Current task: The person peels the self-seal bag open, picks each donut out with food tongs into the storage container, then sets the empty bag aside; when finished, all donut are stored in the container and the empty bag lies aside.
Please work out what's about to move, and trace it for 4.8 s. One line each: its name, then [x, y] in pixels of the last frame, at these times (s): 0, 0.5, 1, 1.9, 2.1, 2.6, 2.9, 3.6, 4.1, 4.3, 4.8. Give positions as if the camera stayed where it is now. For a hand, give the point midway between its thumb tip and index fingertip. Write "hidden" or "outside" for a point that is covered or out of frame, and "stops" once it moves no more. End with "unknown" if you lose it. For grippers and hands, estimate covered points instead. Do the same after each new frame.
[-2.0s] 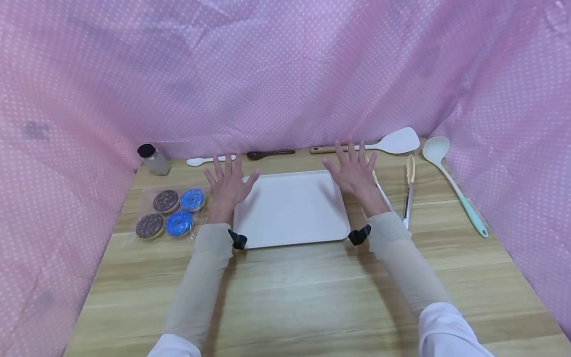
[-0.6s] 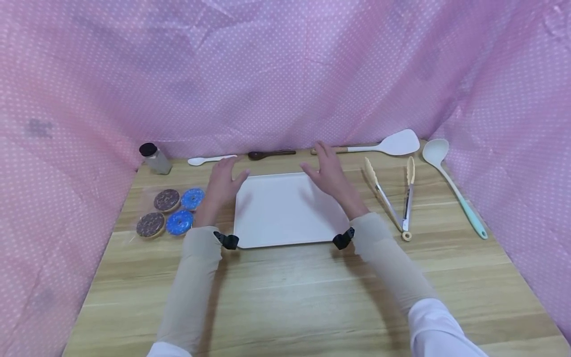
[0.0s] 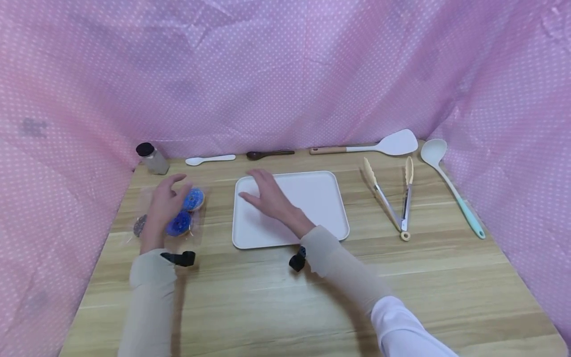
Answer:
left hand: [181, 179] [148, 200] [150, 205] stops
right hand: [239, 183] [195, 225] [177, 245] [193, 233] [197, 232] [187, 225] [194, 223] [190, 215] [200, 215] [199, 214] [200, 207]

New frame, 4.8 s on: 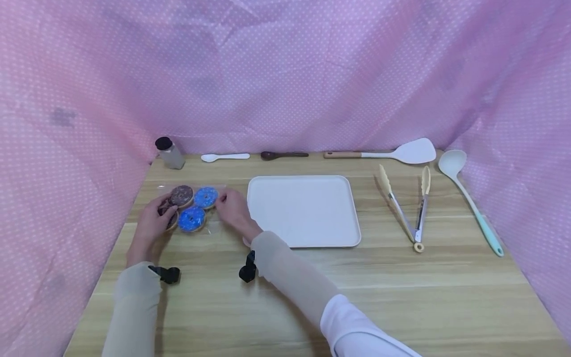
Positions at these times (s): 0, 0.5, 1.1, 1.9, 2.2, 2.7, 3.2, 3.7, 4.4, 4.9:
right hand: [214, 202] [215, 199] [217, 193] [217, 190] [217, 192] [227, 192] [234, 187] [230, 195] [220, 215] [219, 218]

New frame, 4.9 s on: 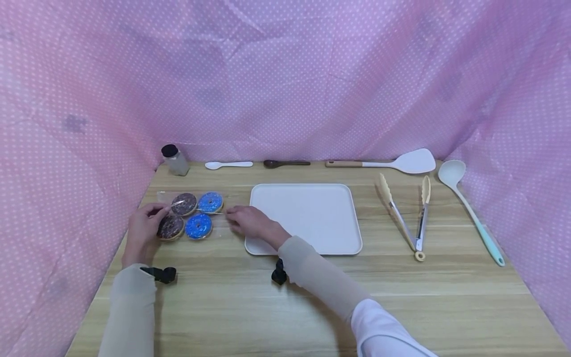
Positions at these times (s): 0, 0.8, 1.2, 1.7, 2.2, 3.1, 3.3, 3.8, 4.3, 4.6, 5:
right hand: [223, 223] [222, 225] [222, 225] [222, 225] [226, 213] [300, 181] [318, 180] [363, 182] [404, 192] [410, 203] [410, 214]

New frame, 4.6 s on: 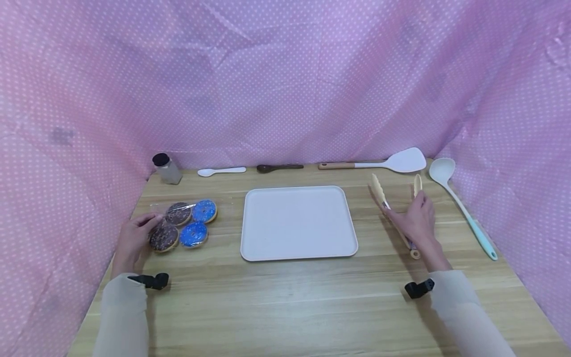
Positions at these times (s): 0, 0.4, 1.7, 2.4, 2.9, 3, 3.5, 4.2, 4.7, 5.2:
cream-tipped food tongs: [403, 215] [403, 217] [340, 194] [274, 214] [252, 220] [250, 221] [243, 218] [240, 217] [244, 219] [253, 221]
right hand: [401, 202] [402, 214] [338, 193] [274, 216] [253, 222] [251, 223] [244, 220] [239, 219] [244, 221] [251, 223]

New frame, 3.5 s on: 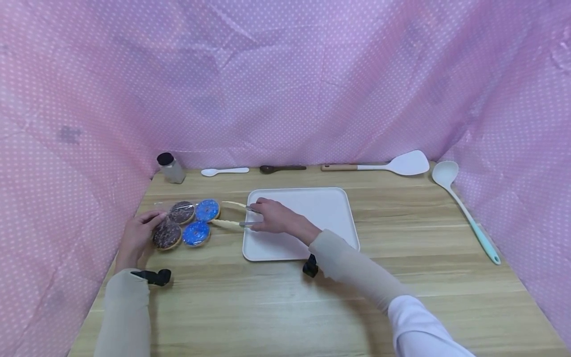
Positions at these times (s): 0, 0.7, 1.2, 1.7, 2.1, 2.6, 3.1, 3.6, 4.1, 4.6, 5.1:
cream-tipped food tongs: [246, 216] [243, 216] [247, 217] [255, 220] [267, 219] [295, 212] [309, 212] [306, 209] [272, 218] [254, 225] [248, 227]
light blue sprinkled donut: [207, 210] [207, 209] [210, 209] [215, 210] [227, 209] [257, 197] [275, 198] stops
right hand: [246, 220] [242, 219] [246, 221] [254, 222] [267, 222] [295, 215] [310, 215] [306, 211] [272, 221] [256, 228] [247, 229]

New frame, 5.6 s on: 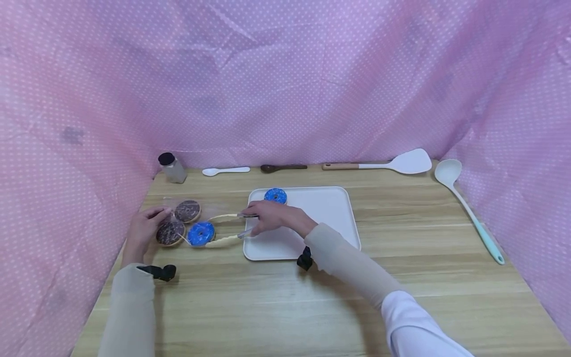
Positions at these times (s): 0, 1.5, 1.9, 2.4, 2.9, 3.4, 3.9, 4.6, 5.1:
cream-tipped food tongs: [242, 225] [284, 215] [311, 208] [337, 205] [342, 208] [339, 206] [298, 209] [256, 218] [242, 218]
deep blue sprinkled donut: [202, 234] [240, 214] [267, 200] [297, 193] [304, 197] stops
right hand: [240, 227] [284, 218] [313, 209] [339, 207] [344, 211] [342, 208] [300, 212] [257, 221] [240, 220]

